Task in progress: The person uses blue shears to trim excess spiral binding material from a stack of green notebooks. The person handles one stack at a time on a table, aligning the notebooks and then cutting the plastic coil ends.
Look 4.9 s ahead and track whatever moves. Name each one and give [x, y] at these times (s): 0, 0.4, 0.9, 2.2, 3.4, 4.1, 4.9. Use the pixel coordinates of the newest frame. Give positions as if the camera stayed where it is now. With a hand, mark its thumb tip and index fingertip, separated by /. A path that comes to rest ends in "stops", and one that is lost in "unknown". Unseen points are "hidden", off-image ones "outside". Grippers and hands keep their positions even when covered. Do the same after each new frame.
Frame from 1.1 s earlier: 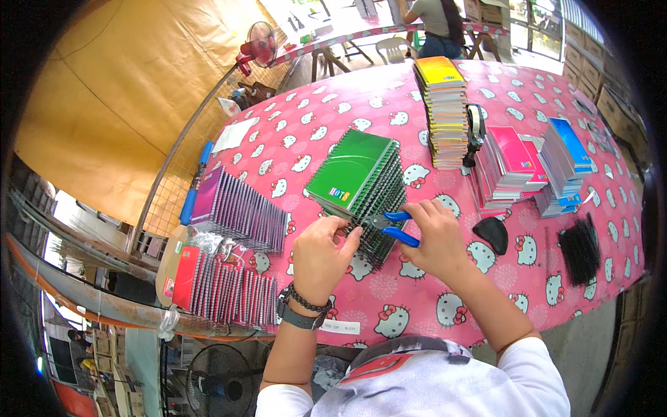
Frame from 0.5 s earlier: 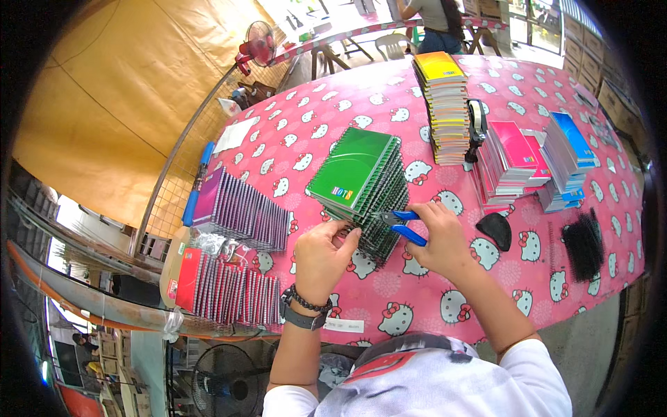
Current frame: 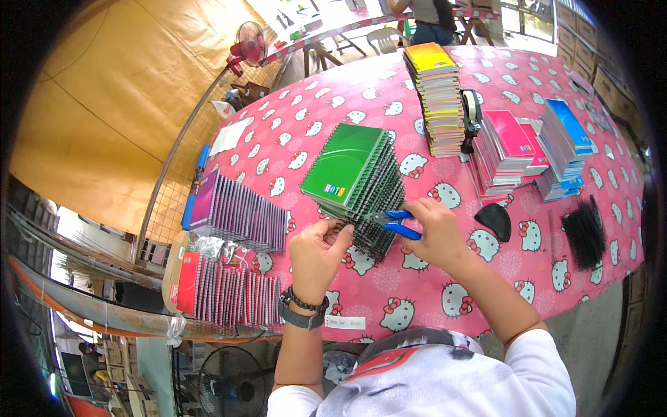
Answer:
blue-handled shears: [392, 221] [390, 225] [391, 227] [389, 238] [399, 238] [395, 242] [404, 246]
bunch of black coil offcuts: [336, 230] [337, 230] [334, 234] [339, 241] [338, 245] [351, 249] [354, 254]
left hand: [350, 228]/[342, 225] [351, 229]/[344, 225] [350, 233]/[345, 230] [356, 241]/[351, 233] [357, 242]/[349, 237] [368, 249]/[358, 242] [370, 253]/[362, 247]
right hand: [404, 236]/[405, 214] [403, 243]/[402, 217] [401, 245]/[402, 221] [402, 248]/[403, 229] [410, 251]/[408, 230] [409, 251]/[406, 233] [416, 256]/[412, 236]

